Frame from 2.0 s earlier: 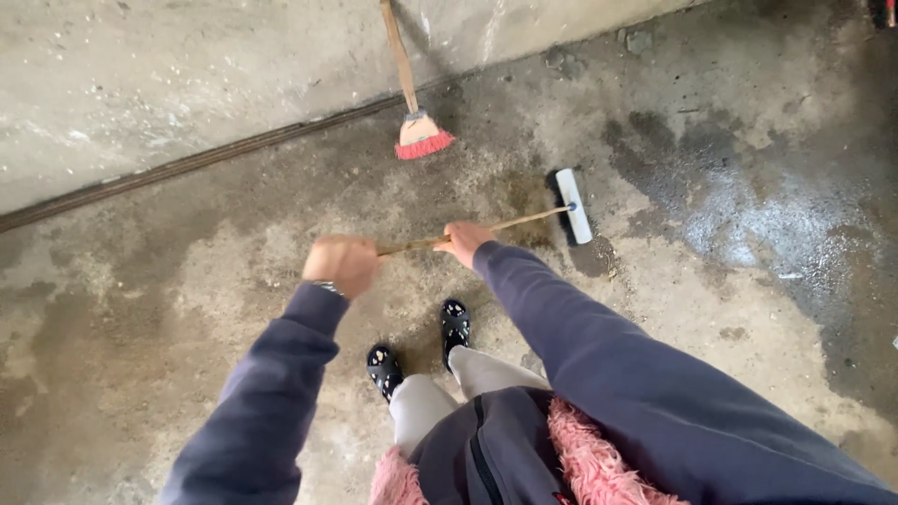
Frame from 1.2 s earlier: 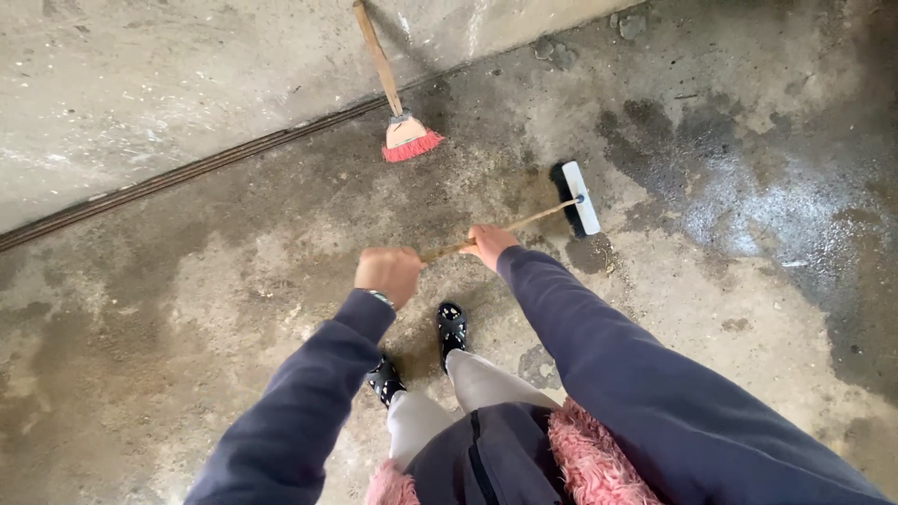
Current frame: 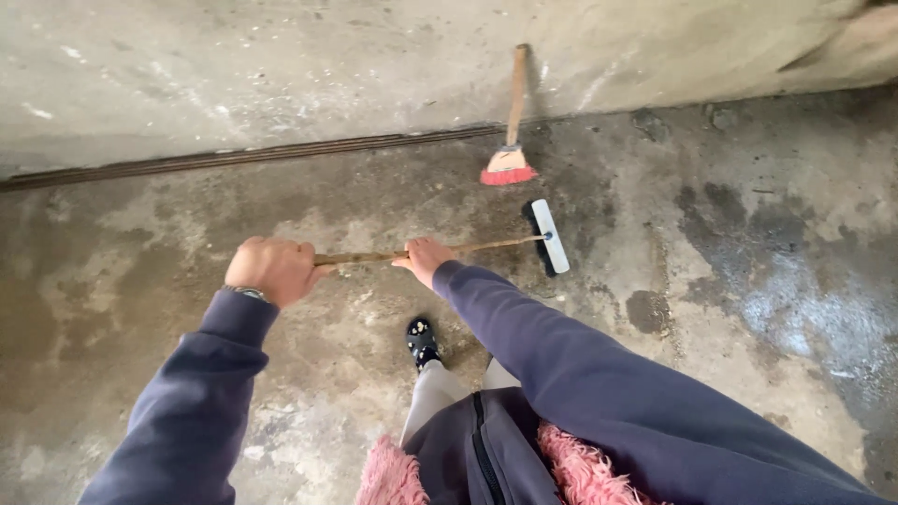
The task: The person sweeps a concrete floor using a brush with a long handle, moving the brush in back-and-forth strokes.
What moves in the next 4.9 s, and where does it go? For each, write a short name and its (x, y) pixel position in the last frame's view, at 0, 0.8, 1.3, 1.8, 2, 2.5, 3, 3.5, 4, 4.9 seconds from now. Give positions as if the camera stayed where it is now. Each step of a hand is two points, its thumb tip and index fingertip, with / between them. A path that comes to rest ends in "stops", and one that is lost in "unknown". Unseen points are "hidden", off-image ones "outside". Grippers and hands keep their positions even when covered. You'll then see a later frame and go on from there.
long-handled brush with white head and black bristles: (466, 248) (406, 248) (464, 232) (419, 237) (429, 237) (494, 223) (466, 227) (503, 224) (530, 221) (543, 212)
left hand: (325, 270)/(298, 261) (255, 279)/(228, 273) (340, 253)/(323, 251) (271, 257)/(244, 250) (291, 257)/(265, 249) (383, 244)/(362, 241) (339, 238)/(311, 232) (385, 235)/(358, 230) (414, 237)/(392, 235) (430, 212)/(411, 207)
right hand: (392, 261)/(411, 255) (340, 272)/(358, 264) (404, 252)/(420, 247) (349, 256)/(371, 252) (363, 257)/(382, 252) (433, 243)/(448, 239) (399, 241)/(417, 238) (432, 240)/(448, 237) (459, 241)/(474, 237) (467, 226)/(481, 224)

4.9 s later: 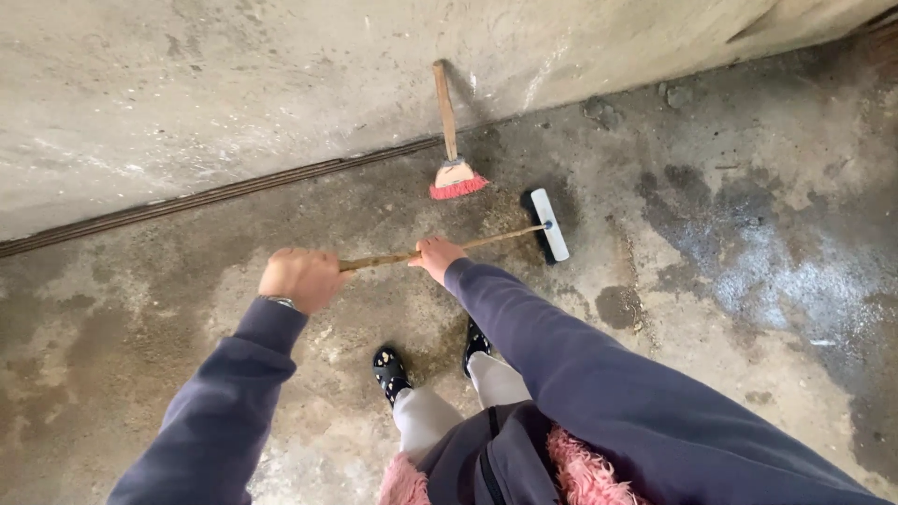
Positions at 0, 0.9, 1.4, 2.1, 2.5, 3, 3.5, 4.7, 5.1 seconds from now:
long-handled brush with white head and black bristles: (477, 243) (556, 213) (547, 217) (579, 210) (526, 225) (487, 211) (510, 144) (561, 89) (551, 76)
left hand: (344, 271)/(323, 269) (433, 235)/(426, 238) (429, 237)/(418, 238) (457, 220)/(437, 212) (396, 240)/(372, 229) (370, 182)/(346, 171) (489, 75)/(477, 51) outside (554, 4)/outside
right hand: (406, 261)/(422, 256) (488, 237)/(500, 233) (480, 233)/(491, 232) (512, 220)/(516, 219) (455, 234)/(467, 230) (424, 205)/(440, 203) (493, 145)/(507, 155) (554, 64)/(559, 73) (561, 43)/(569, 37)

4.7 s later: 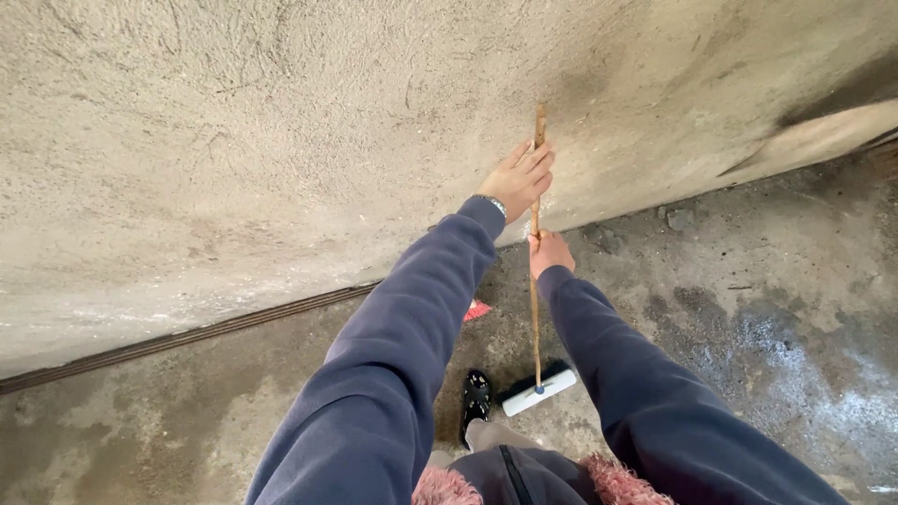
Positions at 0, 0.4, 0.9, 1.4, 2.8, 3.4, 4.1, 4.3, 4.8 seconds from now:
long-handled brush with white head and black bristles: (535, 267) (522, 259) (517, 242) stops
short wooden-handled broom with red bristles: (476, 307) (476, 307) (476, 307) (476, 307) (450, 266) (452, 305) (416, 311) (413, 313) (387, 315)
left hand: (541, 179)/(546, 173) (520, 203)/(528, 197) (454, 282)/(472, 252) (439, 320)/(441, 294) (457, 252)/(438, 230) (482, 319)/(464, 301) (445, 320)/(432, 307) (440, 318)/(427, 308) (402, 323)/(394, 315)
right hand: (531, 234)/(539, 238) (533, 225)/(540, 218) (485, 270)/(492, 263) (471, 295)/(480, 284) (446, 223)/(449, 225) (459, 281)/(466, 287) (433, 298)/(442, 296) (427, 302)/(433, 301) (392, 313)/(397, 309)

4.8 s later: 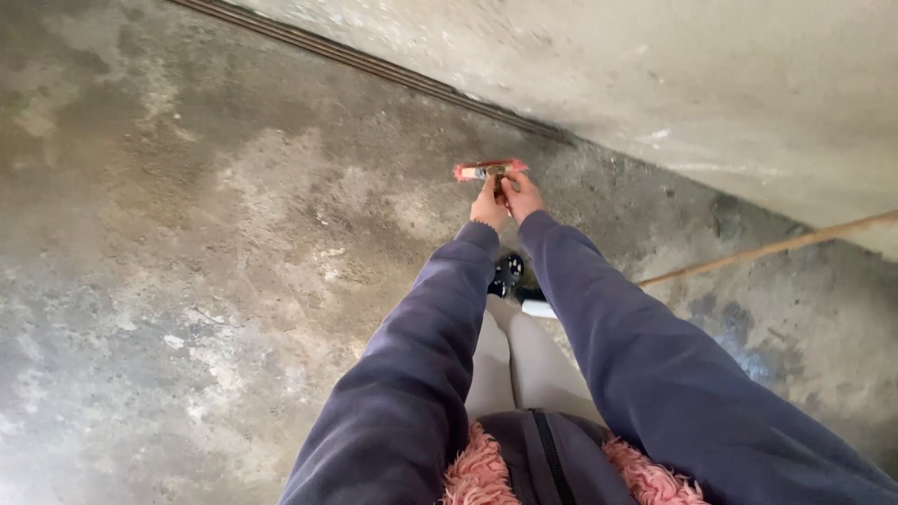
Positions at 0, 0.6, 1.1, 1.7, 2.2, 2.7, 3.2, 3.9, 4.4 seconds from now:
long-handled brush with white head and black bristles: (744, 255) (744, 255) (744, 255) (744, 255) (744, 255) (744, 255) (744, 255) (772, 240) (798, 298)
short wooden-handled broom with red bristles: (491, 171) (338, 140) (282, 120) (313, 62) stops
left hand: (502, 193)/(494, 174) (377, 145)/(372, 120) (324, 106)/(315, 84) (327, 69)/(316, 36) (330, 74)/(319, 42) (476, 114)/(482, 76) (677, 169)/(704, 137) (811, 161)/(859, 133) outside/(890, 183)
right hand: (502, 177)/(505, 172) (368, 131)/(372, 121) (310, 97)/(314, 87) (328, 48)/(333, 37) (338, 44)/(339, 33) (507, 106)/(507, 95) (703, 182)/(718, 176) (772, 180)/(767, 172) (724, 234)/(715, 224)

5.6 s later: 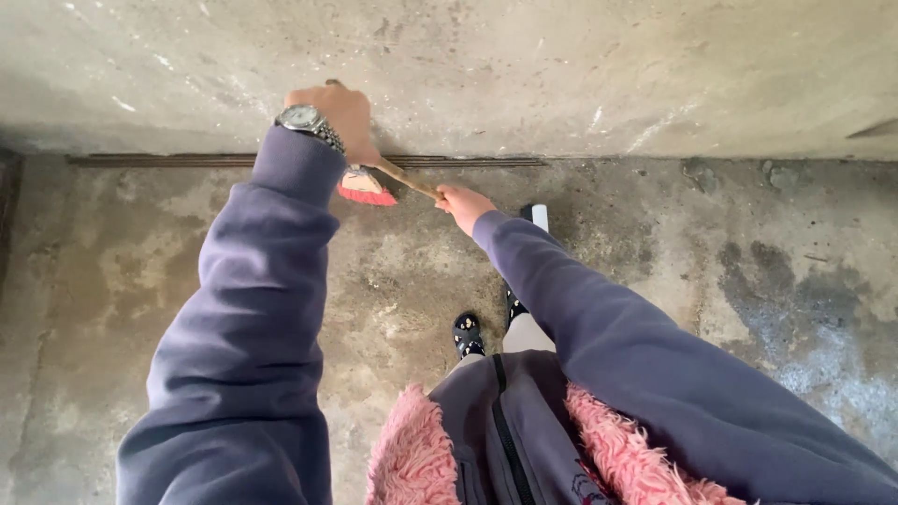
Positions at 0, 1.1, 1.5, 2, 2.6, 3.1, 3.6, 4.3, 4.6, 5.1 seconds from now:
long-handled brush with white head and black bristles: (432, 194) (527, 143) (534, 156) (528, 158) (577, 137) (549, 136) (630, 139) (574, 152) (543, 156) (591, 177)
left hand: (375, 153)/(344, 139) (401, 115)/(384, 118) (417, 145)/(402, 141) (402, 142)/(385, 137) (465, 126)/(449, 121) (427, 111)/(409, 107) (525, 146)/(504, 149) (444, 136)/(429, 127) (411, 135)/(391, 128) (492, 180)/(473, 183)
right hand: (439, 199)/(436, 200) (458, 163)/(459, 160) (469, 177)/(472, 173) (461, 171)/(462, 170) (510, 160)/(512, 157) (478, 159)/(481, 160) (572, 173)/(565, 172) (513, 170)/(506, 171) (483, 169)/(478, 173) (544, 201)/(535, 195)

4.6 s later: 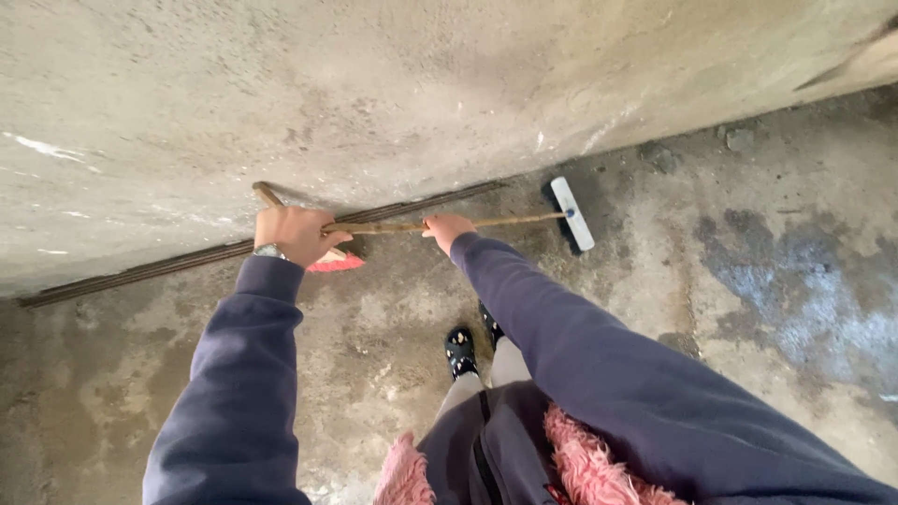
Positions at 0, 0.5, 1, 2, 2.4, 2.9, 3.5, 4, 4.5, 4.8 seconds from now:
long-handled brush with white head and black bristles: (485, 223) (541, 226) (537, 222) (504, 243) (515, 242) (561, 243) (667, 225) (623, 223) (520, 217) (514, 209)
left hand: (346, 238)/(324, 233) (443, 250)/(425, 255) (422, 243)/(401, 239) (390, 246)/(363, 240) (395, 246)/(371, 237) (460, 259)/(440, 257) (581, 246)/(572, 253) (510, 254)/(500, 258) (394, 255)/(373, 250) (391, 243)/(369, 239)
right hand: (434, 228)/(431, 231) (504, 240)/(494, 234) (488, 231)/(481, 229) (451, 243)/(449, 238) (453, 244)/(452, 241) (510, 251)/(499, 249) (609, 242)/(609, 235) (563, 243)/(557, 239) (466, 235)/(466, 234) (461, 230)/(460, 226)

